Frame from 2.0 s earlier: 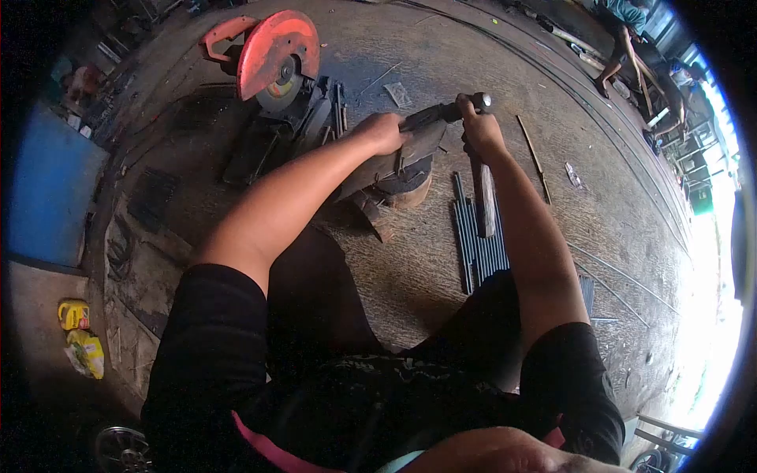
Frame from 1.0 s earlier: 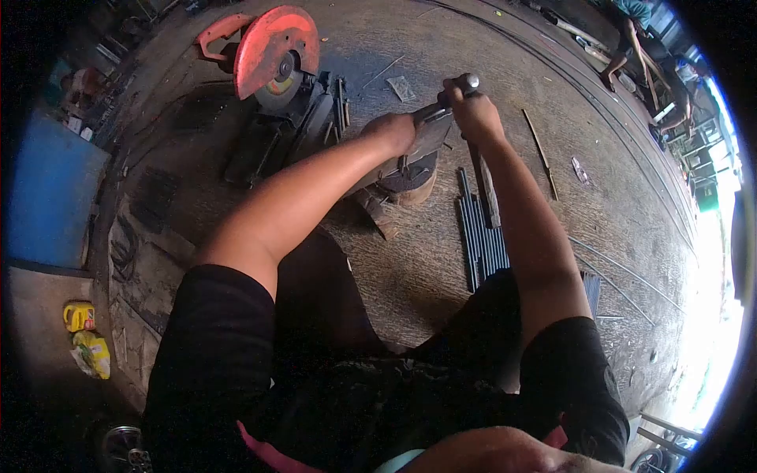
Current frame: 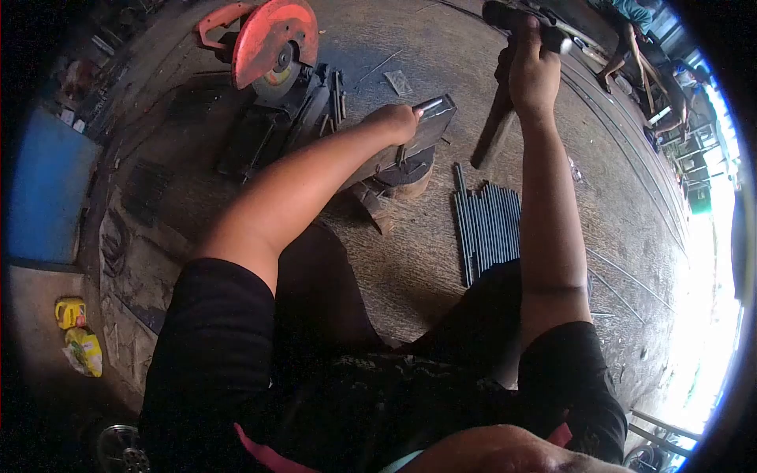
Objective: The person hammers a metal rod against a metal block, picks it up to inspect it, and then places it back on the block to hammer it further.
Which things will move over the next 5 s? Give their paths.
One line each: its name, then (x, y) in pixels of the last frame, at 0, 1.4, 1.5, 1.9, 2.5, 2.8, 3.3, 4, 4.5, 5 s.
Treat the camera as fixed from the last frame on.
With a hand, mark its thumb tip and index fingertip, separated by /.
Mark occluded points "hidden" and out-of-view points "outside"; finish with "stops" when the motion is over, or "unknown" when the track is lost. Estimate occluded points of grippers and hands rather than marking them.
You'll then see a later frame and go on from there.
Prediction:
ball-peen hammer with wooden handle: (512, 73) (471, 141) (475, 141) (499, 111) (487, 132) (493, 91) (522, 80) (489, 134) (476, 138) (489, 97)
left hand: (422, 110)/(404, 121) (413, 115)/(403, 116) (408, 118)/(401, 118) (413, 116)/(402, 112) (410, 119)/(404, 113) (411, 118)/(404, 113) (417, 117)/(407, 116) (412, 114)/(397, 121) (418, 104)/(399, 116) (417, 107)/(402, 127)
right hand: (518, 23)/(502, 44) (446, 90)/(456, 99) (452, 92)/(461, 110) (490, 50)/(486, 77) (462, 74)/(469, 91) (486, 49)/(488, 57) (543, 26)/(519, 45) (476, 80)/(477, 110) (460, 79)/(471, 100) (478, 52)/(480, 64)

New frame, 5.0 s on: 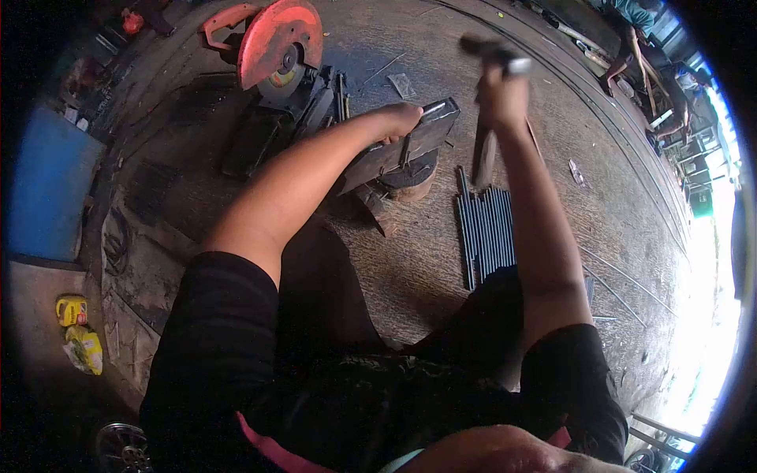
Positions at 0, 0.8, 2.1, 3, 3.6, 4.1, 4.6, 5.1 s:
ball-peen hammer with wooden handle: (492, 101) (478, 135) (494, 121) (484, 140) (480, 138) (499, 97) (497, 97) (489, 132)
left hand: (421, 110)/(406, 130) (421, 115)/(408, 122) (420, 114)/(409, 122) (414, 122)/(409, 121) (424, 123)/(414, 119) stops
right hand: (482, 56)/(484, 68) (454, 92)/(468, 109) (482, 58)/(479, 92) (465, 93)/(475, 98) (460, 85)/(476, 98) (489, 34)/(484, 67) (490, 38)/(487, 68) (467, 81)/(479, 103)

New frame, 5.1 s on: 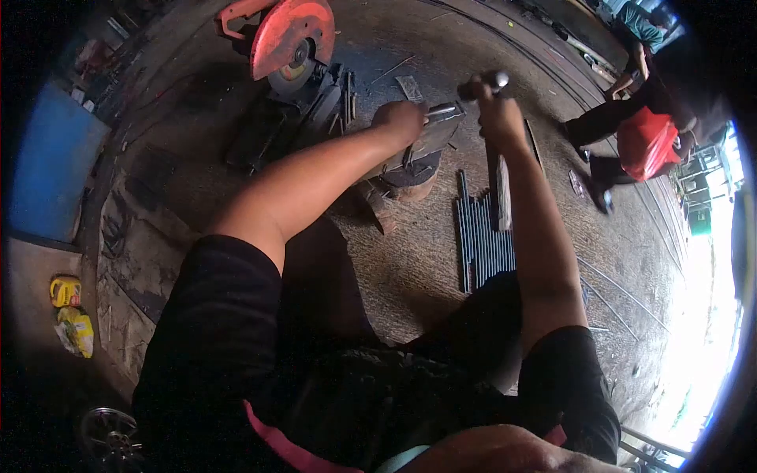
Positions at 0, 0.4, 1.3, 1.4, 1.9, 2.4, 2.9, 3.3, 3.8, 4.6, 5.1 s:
ball-peen hammer with wooden handle: (492, 136) (475, 148) (530, 94) (533, 85) (512, 101) (494, 162) (438, 235) (429, 232) stops
short steel rod: (400, 123) (395, 124) (401, 122) (401, 122) (401, 123) (397, 124) (403, 137) (397, 133) (467, 155) (456, 194) (464, 191)
left hand: (424, 121)/(417, 115) (418, 116)/(414, 112) (427, 119)/(421, 114) (427, 120)/(423, 114) (429, 120)/(422, 114) (427, 119)/(419, 121) (426, 110)/(429, 127) (416, 94)/(421, 116) (478, 86)/(490, 101) (356, 11)/(484, 29) (342, 3)/(502, 11)
right hand: (474, 85)/(484, 108) (458, 97)/(468, 116) (537, 40)/(526, 63) (548, 35)/(534, 58) (507, 47)/(504, 70) (483, 109)/(480, 135) (418, 217)/(416, 224) (420, 220)/(423, 229) (443, 213)/(443, 201) (457, 246)/(469, 227) (470, 232)/(471, 226)

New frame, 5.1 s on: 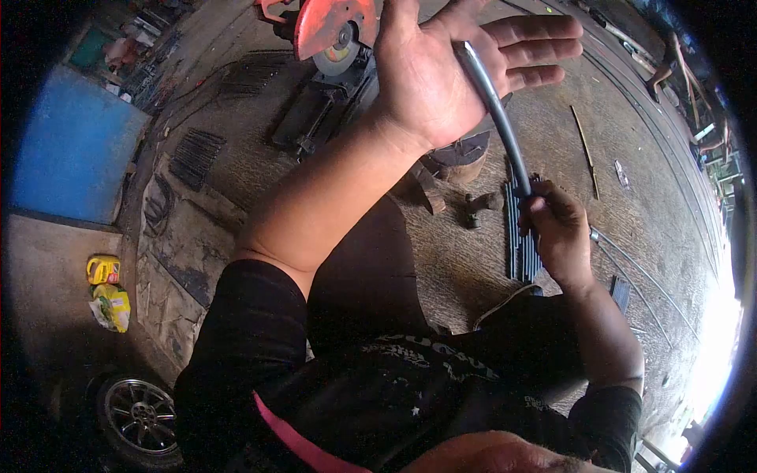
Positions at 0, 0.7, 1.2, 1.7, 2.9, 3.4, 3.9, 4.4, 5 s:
short steel rod: (516, 160) (507, 151) (509, 155) (508, 156) (515, 154) (566, 130) (489, 142) (493, 131) (494, 128)
left hand: outside outside outside outside outside (481, 100)/(487, 111) (438, 12)/(512, 53) outside/(476, 18) outside
right hand: (522, 201)/(522, 197) (523, 194)/(517, 190) (518, 194)/(527, 187) (517, 197)/(519, 184) (534, 182)/(524, 185) (562, 136)/(545, 124) (487, 153)/(492, 160) (494, 147)/(500, 142) (487, 153)/(492, 143)

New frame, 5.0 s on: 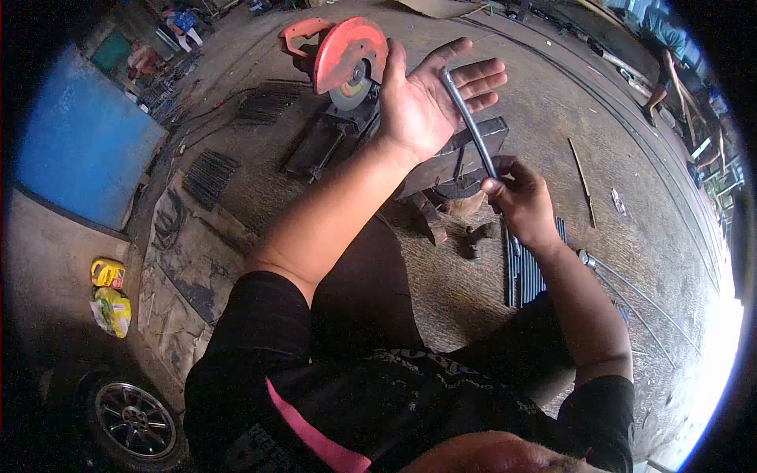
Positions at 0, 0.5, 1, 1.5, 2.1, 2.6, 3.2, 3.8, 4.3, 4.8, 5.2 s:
short steel rod: (487, 161) (479, 169) (474, 177) (479, 177) (477, 178) (478, 180) (480, 178) (483, 183) (478, 186) (486, 180) (490, 174)
right hand: (481, 182)/(486, 174) (482, 181)/(483, 179) (479, 186)/(474, 195) (476, 191)/(487, 181) (474, 189)/(484, 183) (474, 189)/(483, 184) (484, 176)/(482, 183) (476, 187)/(483, 181) (481, 183)/(472, 200) (488, 176)/(484, 181) (498, 170)/(486, 181)

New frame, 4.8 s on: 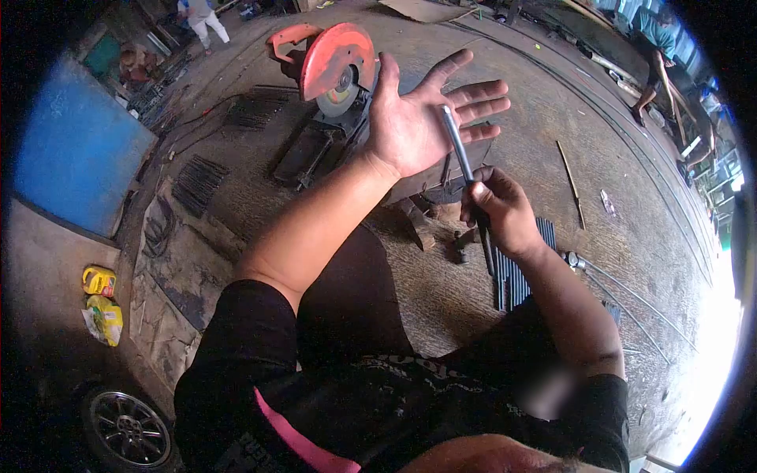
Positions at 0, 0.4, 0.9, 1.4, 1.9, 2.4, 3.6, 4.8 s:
short steel rod: (471, 187) (476, 180) (464, 168) (539, 158) (632, 285) (591, 334) (566, 286) (500, 249)
left hand: (379, 53)/(474, 56) (405, 58)/(486, 74) (462, 83)/(466, 89) (508, 64)/(512, 78) (638, 234)/(631, 234) (599, 320)/(597, 304) (563, 277)/(562, 268) (500, 232)/(499, 228)
right hand: (473, 183)/(469, 188) (484, 176)/(471, 188) (454, 204)/(456, 205) (550, 221)/(551, 212) (629, 319)/(629, 313) (585, 337)/(585, 341) (561, 279)/(563, 272) (501, 243)/(499, 244)

